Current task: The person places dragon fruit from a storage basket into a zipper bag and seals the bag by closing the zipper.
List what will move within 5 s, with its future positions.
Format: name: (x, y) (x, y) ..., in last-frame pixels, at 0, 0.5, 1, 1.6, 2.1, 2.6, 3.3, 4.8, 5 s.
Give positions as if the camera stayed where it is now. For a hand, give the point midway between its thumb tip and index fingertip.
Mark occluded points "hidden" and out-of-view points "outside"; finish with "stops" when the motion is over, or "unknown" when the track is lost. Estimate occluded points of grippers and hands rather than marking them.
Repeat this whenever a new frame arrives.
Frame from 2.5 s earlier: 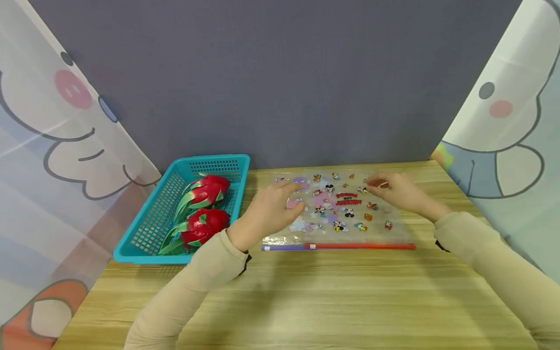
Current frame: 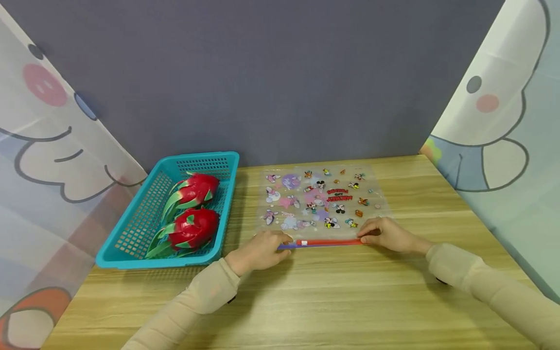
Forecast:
clear cartoon-print bag with red zipper: (345, 204) (343, 204) (342, 201) (337, 200) (336, 202) (334, 201) (331, 198) (332, 189) (335, 189)
left hand: (291, 253) (291, 253) (290, 247) (293, 218) (297, 195) (292, 193) (292, 200) (285, 188) (288, 188)
right hand: (361, 244) (360, 246) (358, 236) (347, 226) (332, 224) (328, 220) (342, 184) (360, 158) (357, 161)

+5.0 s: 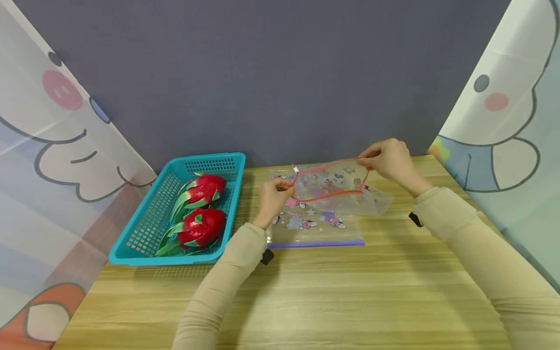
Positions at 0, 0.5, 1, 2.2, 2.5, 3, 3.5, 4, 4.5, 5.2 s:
left hand: (293, 188) (297, 186) (295, 204) (219, 209) (203, 212) (194, 222) (195, 224) (196, 228) stops
right hand: (361, 161) (354, 170) (356, 171) (356, 172) (357, 172) (355, 172) (354, 173) stops

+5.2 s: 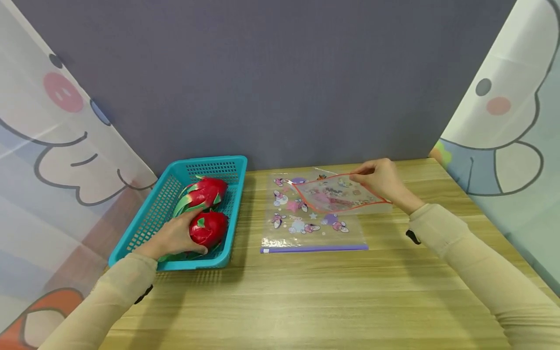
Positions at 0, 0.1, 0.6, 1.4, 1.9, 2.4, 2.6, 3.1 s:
red dragon fruit with green leaves: (206, 230) (207, 230) (206, 230) (209, 228) (207, 219) (208, 202) (210, 200) (230, 189)
left hand: (200, 231) (201, 233) (201, 234) (204, 230) (200, 221) (200, 207) (203, 203) (224, 191)

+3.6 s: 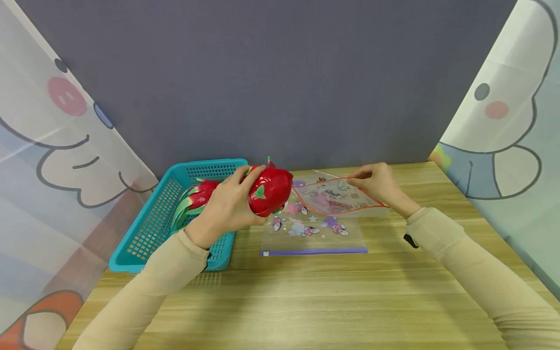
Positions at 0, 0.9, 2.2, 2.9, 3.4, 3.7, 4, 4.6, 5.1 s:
clear cartoon-print bag with red zipper: (340, 197) (347, 200) (347, 200) (350, 192) (358, 183) (361, 178) (359, 179) (355, 197) (353, 196)
red dragon fruit with green leaves: (269, 191) (320, 198) (321, 199) (320, 190) (328, 188) (327, 189) (328, 192) (338, 198) (339, 198)
left hand: (264, 194) (318, 200) (322, 200) (323, 186) (331, 188) (331, 186) (328, 188) (343, 192) (340, 192)
right hand: (351, 182) (343, 182) (338, 183) (329, 185) (333, 183) (329, 184) (331, 180) (337, 174) (340, 173)

